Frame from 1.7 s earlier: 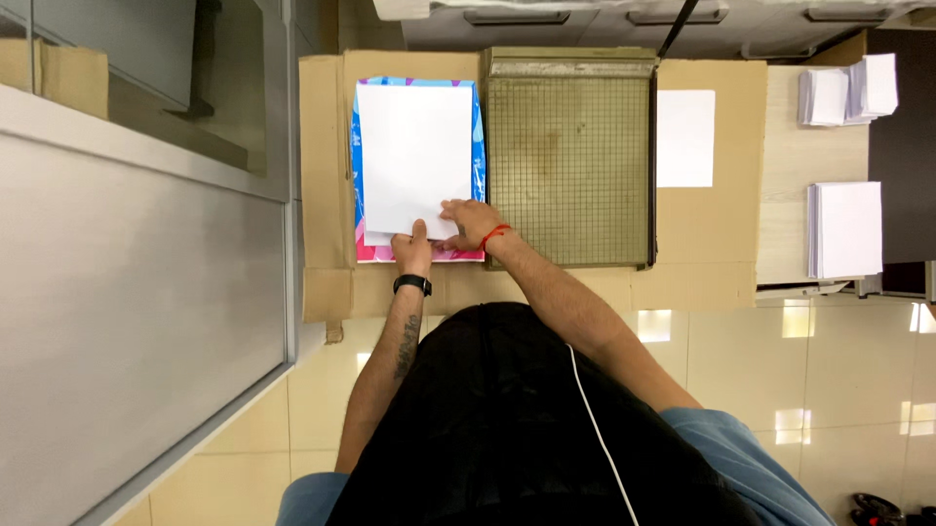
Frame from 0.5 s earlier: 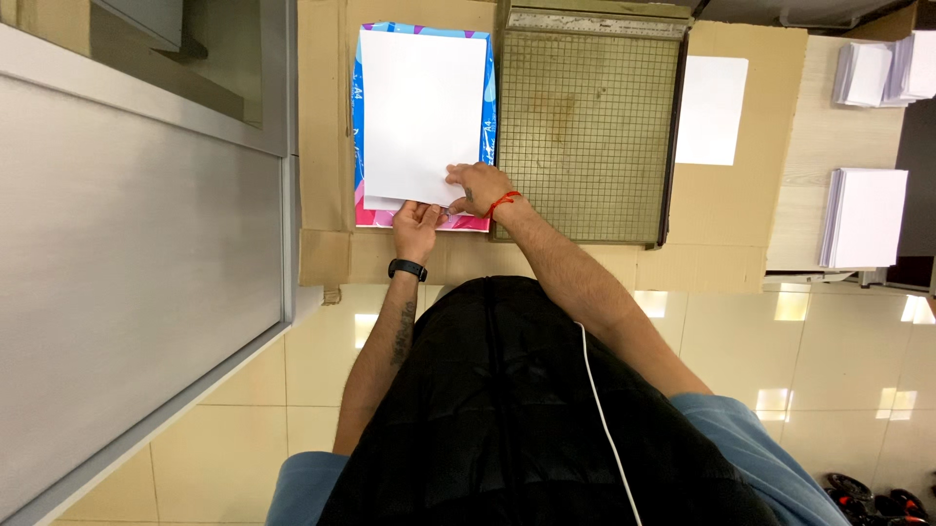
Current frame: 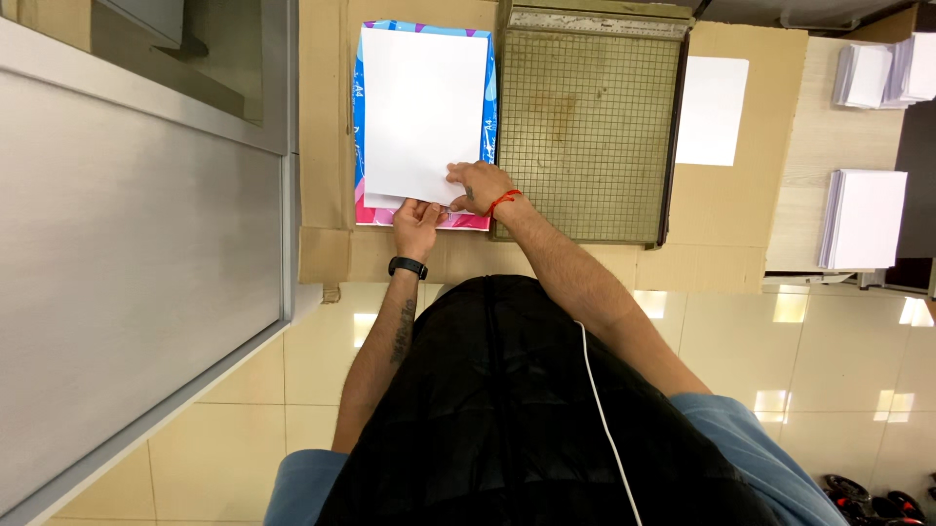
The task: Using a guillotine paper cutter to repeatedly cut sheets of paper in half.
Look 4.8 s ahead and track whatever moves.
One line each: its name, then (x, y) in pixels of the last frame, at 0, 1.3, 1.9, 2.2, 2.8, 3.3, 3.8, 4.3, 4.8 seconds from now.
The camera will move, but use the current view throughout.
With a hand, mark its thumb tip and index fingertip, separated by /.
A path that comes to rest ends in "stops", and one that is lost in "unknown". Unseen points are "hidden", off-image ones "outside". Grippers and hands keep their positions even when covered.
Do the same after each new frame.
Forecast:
white paper sheets: (424, 117) (423, 115) (424, 112) (425, 112) (425, 111) (425, 112) (422, 114) (424, 107) (539, 127)
left hand: (438, 203)/(432, 189) (434, 204)/(432, 189) (435, 200)/(433, 184) (436, 199)/(434, 185) (436, 203)/(431, 189) (435, 204)/(431, 191) (431, 205)/(428, 194) (448, 228)/(451, 203) (463, 208)/(422, 146)
right hand: (450, 210)/(446, 180) (452, 199)/(444, 180) (445, 206)/(446, 178) (444, 202)/(447, 177) (444, 200)/(446, 178) (444, 202)/(446, 179) (441, 204)/(445, 180) (449, 183)/(447, 178) (639, 181)/(629, 175)

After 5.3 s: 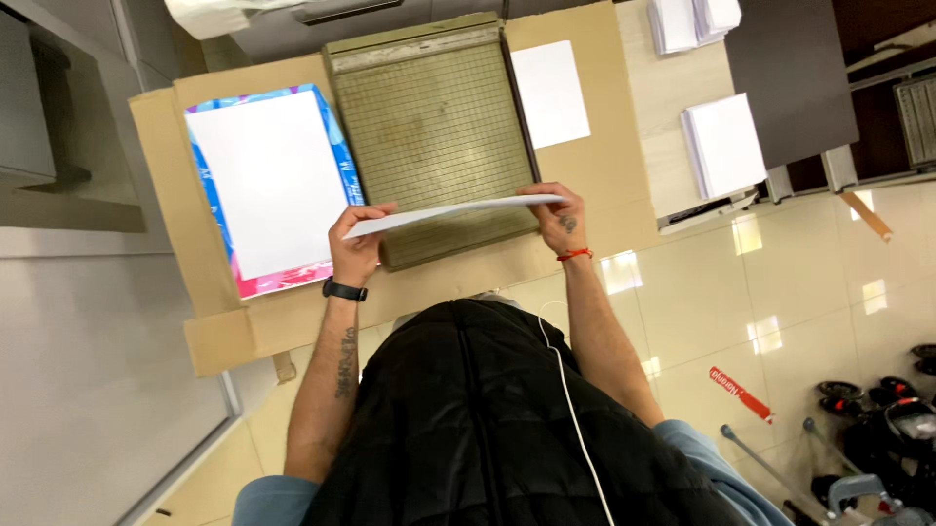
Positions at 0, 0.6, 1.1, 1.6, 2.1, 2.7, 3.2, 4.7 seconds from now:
white paper sheets: (455, 210) (464, 206) (419, 191) (500, 151) (518, 103) stops
left hand: (390, 216)/(381, 215) (415, 230)/(409, 225) (401, 236)/(385, 230) (462, 184)/(437, 161) (499, 157)/(483, 122) (504, 153)/(489, 123) (504, 150)/(495, 125) (501, 142)/(494, 124)
right hand: (523, 193)/(523, 186) (531, 178)/(521, 172) (545, 173)/(543, 169) (556, 167)/(559, 165) (567, 136)/(570, 138) (542, 140)/(553, 149) (541, 133)/(548, 145) (535, 135)/(539, 144)

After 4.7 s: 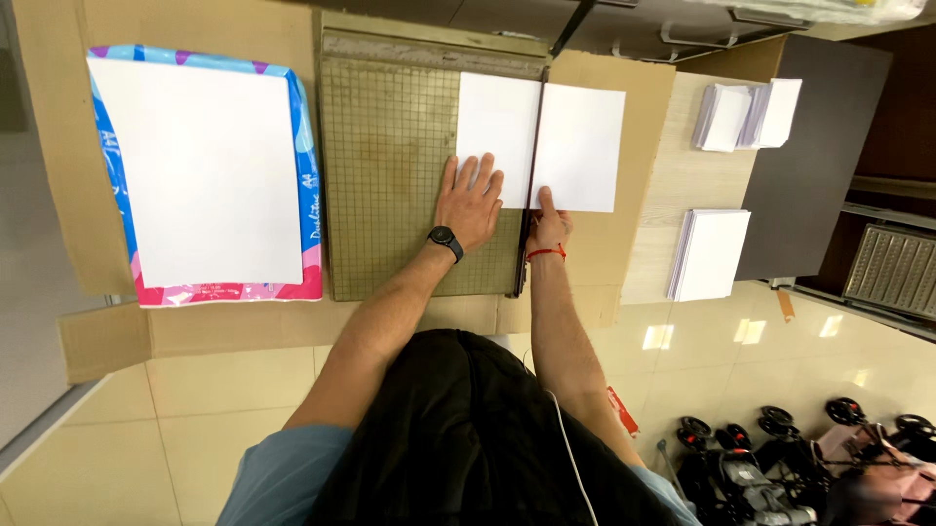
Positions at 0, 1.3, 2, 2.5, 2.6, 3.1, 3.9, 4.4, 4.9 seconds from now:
white paper sheets: (538, 145) (499, 152) (495, 147) (495, 146) (495, 147) (499, 149) (506, 144) (502, 148) (493, 153)
black guillotine blade arm: (573, 25) (573, 25) (573, 25) (573, 25) (573, 25) (573, 25) outside (631, 54) (547, 241)
left hand: (503, 196)/(502, 169) (495, 159)/(494, 114) (497, 158)/(498, 111) (496, 156)/(497, 111) (495, 156)/(496, 110) (495, 157)/(496, 110) (507, 141)/(508, 84) (499, 165)/(499, 114) (488, 172)/(493, 126)
right hand: (541, 186)/(542, 194) (550, 207)/(541, 215) (494, 199)/(497, 213) (496, 198)/(498, 214) (496, 198)/(498, 213) (564, 179)/(561, 197) outside (666, 28)/(727, 35) (526, 376)/(540, 343)

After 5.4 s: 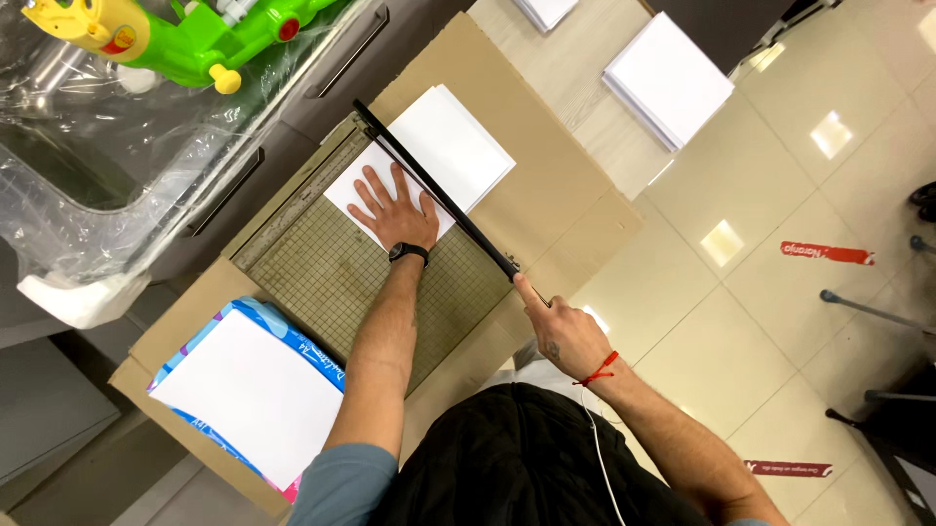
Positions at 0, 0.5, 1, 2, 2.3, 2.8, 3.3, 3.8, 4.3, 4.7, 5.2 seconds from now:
white paper sheets: (418, 172) (394, 200) (388, 202) (372, 189) (387, 179) (425, 165) (439, 137) (437, 153) stops
black guillotine blade arm: (443, 199) (443, 204) (453, 207) outside (291, 54) stops
left hand: (424, 193)/(393, 162) (424, 200)/(395, 168) (425, 196)/(393, 164) (395, 213)/(360, 194) (404, 213)/(369, 192) (430, 212)/(396, 183) (465, 258)/(425, 239) (475, 291)/(438, 283) (461, 315)/(450, 316) (392, 387)/(380, 377) (355, 421)/(328, 412)
right hand: (532, 316)/(517, 278) (534, 302)/(524, 273) (540, 317)/(526, 286) outside outside (460, 157)/(466, 153) (470, 120)/(478, 113) (478, 174)/(480, 162) (451, 237)/(465, 235) (376, 343)/(380, 339) (356, 387)/(331, 377)

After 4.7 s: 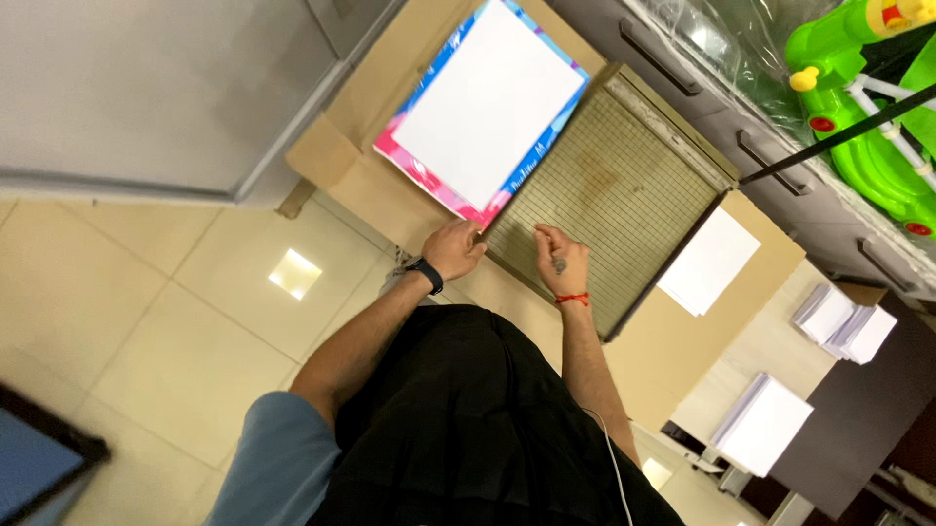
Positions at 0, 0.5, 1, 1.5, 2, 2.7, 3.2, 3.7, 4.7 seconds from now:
white paper sheets: (490, 105) (490, 105) (488, 124) (484, 129) (480, 139) (476, 141) stops
left hand: (487, 246)/(481, 230) (435, 210)/(429, 179) (437, 209)/(437, 193) (454, 197)/(456, 183) (452, 189)/(451, 186) (448, 194)/(447, 191) stops
right hand: (535, 229)/(535, 231) (466, 207)/(476, 182) (471, 213)/(483, 184) (481, 206)/(485, 186) (472, 218)/(487, 193) (477, 217)/(489, 191) (478, 216)/(488, 186) (487, 215)/(487, 184) (497, 212)/(486, 183)

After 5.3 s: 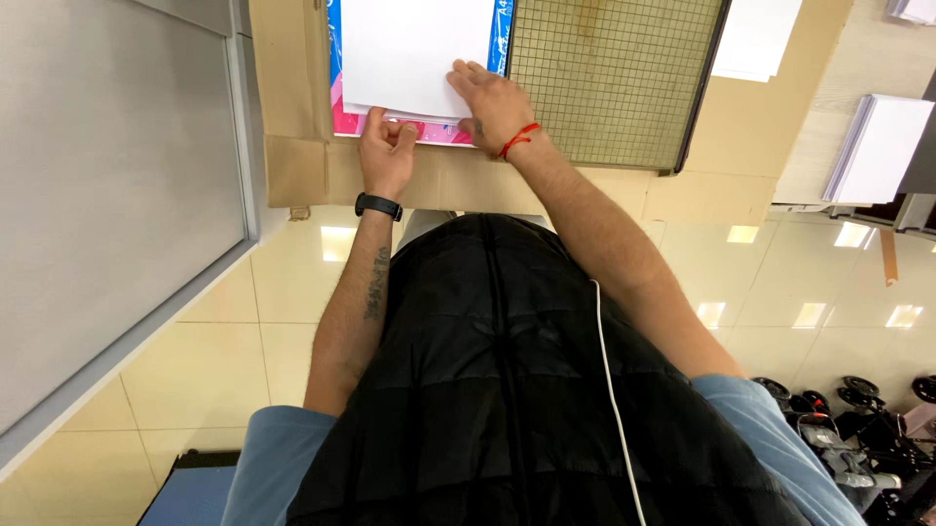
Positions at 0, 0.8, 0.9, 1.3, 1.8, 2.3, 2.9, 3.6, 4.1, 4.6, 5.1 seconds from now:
white paper sheets: (417, 53) (429, 43) (433, 39) (437, 35) (438, 37) (440, 37) (434, 34) (441, 30) stops
left hand: (410, 123)/(399, 106) (382, 120)/(363, 96) (385, 114)/(369, 92) (388, 106)/(374, 86) (397, 103)/(377, 76) (396, 106)/(378, 79) (385, 105)/(373, 96) (394, 103)/(392, 97) stops
right hand: (462, 127)/(448, 75) (419, 120)/(433, 66) (415, 112)/(433, 71) (403, 111)/(401, 89) (398, 109)/(395, 83) (403, 108)/(396, 86) (403, 106)/(404, 89) stops

